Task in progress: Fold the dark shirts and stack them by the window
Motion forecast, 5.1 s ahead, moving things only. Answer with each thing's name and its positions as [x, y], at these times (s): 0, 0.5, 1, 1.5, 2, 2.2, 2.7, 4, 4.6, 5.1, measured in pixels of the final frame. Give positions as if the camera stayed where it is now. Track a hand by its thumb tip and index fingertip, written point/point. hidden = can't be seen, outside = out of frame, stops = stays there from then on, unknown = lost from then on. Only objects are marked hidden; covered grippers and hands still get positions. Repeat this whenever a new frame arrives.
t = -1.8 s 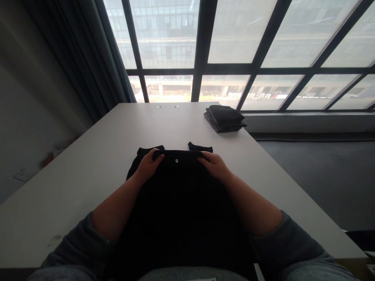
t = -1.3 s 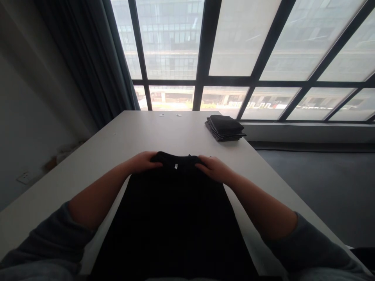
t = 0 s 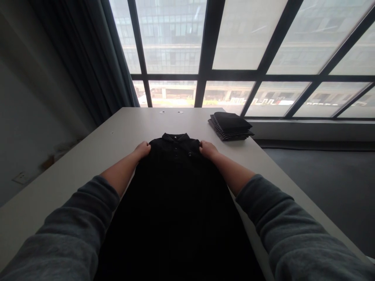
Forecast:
black polo shirt: [176, 199] [177, 201] [175, 199] [179, 196] [179, 191] [178, 192] [184, 191] [185, 197] [186, 193] [188, 194]
left hand: [154, 148]/[150, 147] [145, 154]/[140, 153] unknown
right hand: [200, 147]/[200, 146] [212, 145]/[216, 140] [221, 154]/[224, 152] [197, 148]/[198, 142] [191, 140]/[194, 139] [190, 139]/[194, 135] [206, 140]/[210, 136] [220, 145]/[214, 136] [200, 164]/[192, 155] [204, 172]/[204, 161]

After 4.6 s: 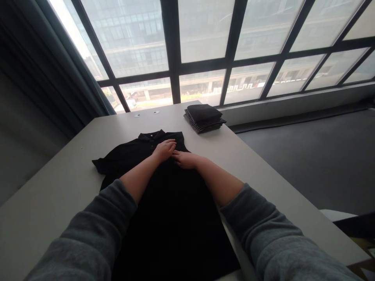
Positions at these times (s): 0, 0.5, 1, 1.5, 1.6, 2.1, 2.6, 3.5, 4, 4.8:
black polo shirt: [166, 197] [169, 197] [169, 198] [158, 197] [157, 197] [153, 194] [150, 198] [142, 204] [147, 198] [150, 197]
left hand: [174, 145]/[176, 143] [184, 142]/[182, 137] [179, 139]/[175, 136] [140, 159]/[139, 153] [126, 164]/[125, 158] [106, 167]/[105, 166] [104, 165]/[103, 160] [114, 163]/[117, 150] [125, 167]/[126, 158] [114, 197]/[113, 183]
right hand: [176, 163]/[167, 155] [180, 171]/[179, 160] [183, 167]/[189, 156] [183, 167]/[190, 155] [183, 167]/[190, 155] [160, 143]/[165, 136] unknown

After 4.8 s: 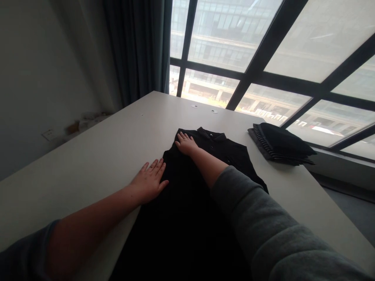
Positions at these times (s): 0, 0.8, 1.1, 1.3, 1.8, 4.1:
black polo shirt: [196, 199] [211, 215] [212, 218] [211, 219] [213, 222] [217, 220]
left hand: [167, 180]/[166, 165] [152, 235]/[163, 210] [174, 224]/[178, 200] [158, 228]/[166, 205] [139, 233]/[145, 207] outside
right hand: [175, 141]/[178, 134] outside/[176, 266] outside/[209, 247] outside/[245, 242] outside/[253, 259] [203, 148]/[202, 145]

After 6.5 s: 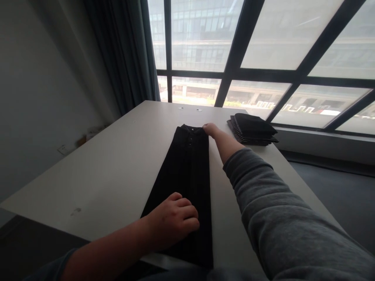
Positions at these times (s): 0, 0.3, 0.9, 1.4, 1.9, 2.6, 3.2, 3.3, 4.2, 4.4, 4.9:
black polo shirt: [186, 181] [185, 183] [186, 181] [181, 184] [183, 186] [186, 197] [190, 175] [190, 173] [190, 171] [190, 170] [189, 195]
left hand: [193, 222]/[194, 226] [176, 226]/[178, 229] [168, 231]/[179, 218] [141, 237]/[153, 227] [140, 234]/[150, 237] [144, 257]/[150, 259] [165, 177]/[166, 175] [167, 175]/[168, 173] [181, 201]/[188, 183] [181, 193]/[187, 177] [175, 231]/[184, 208]
right hand: [199, 130]/[202, 128] [193, 136]/[198, 132] [192, 135]/[198, 130] [192, 251]/[177, 222] [217, 254]/[195, 246] outside/[211, 273] [213, 181]/[210, 179] [212, 181]/[208, 180] [192, 206]/[189, 185] [195, 200]/[192, 181] [194, 247]/[188, 214]

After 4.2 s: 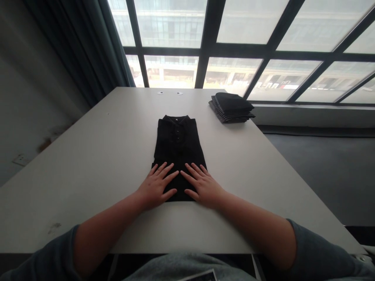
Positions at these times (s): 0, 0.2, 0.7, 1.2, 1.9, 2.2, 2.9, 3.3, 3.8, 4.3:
black polo shirt: [179, 158] [179, 157] [180, 181] [180, 189] [180, 187] [181, 186] [182, 196] stops
left hand: [174, 189]/[178, 171] [173, 181]/[177, 164] [173, 218]/[178, 195] [165, 136]/[160, 128] [170, 129]/[168, 122] [166, 129]/[165, 122] [154, 161]/[160, 160] [155, 161]/[162, 160] [175, 157]/[172, 147] [168, 158]/[165, 148]
right hand: [186, 191]/[180, 172] [187, 185]/[182, 167] [192, 227]/[183, 200] [194, 140]/[193, 134] [194, 130]/[193, 123] [196, 130]/[194, 124] [206, 158]/[196, 155] [207, 158]/[199, 156] [185, 155]/[190, 144] [192, 155]/[195, 143]

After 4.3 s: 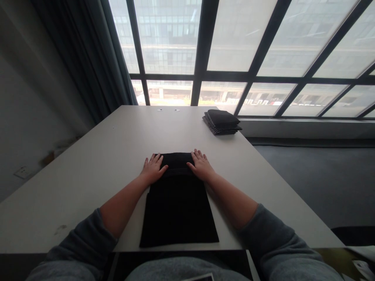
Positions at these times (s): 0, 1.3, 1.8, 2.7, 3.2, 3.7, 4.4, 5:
black polo shirt: [178, 199] [177, 197] [177, 197] [179, 196] [179, 184] [179, 186] [181, 184] [182, 185]
left hand: [166, 166]/[164, 156] [143, 230]/[153, 227] [140, 232]/[149, 231] [143, 203]/[144, 200] [156, 167]/[155, 167] [178, 174]/[175, 165] [177, 171]/[177, 164] [182, 172]/[178, 164]
right hand: [187, 163]/[191, 152] [218, 242]/[199, 230] [214, 226]/[200, 220] [215, 198]/[212, 199] [199, 167]/[198, 165] [182, 175]/[182, 163] [187, 170]/[185, 163] [184, 172]/[185, 163]

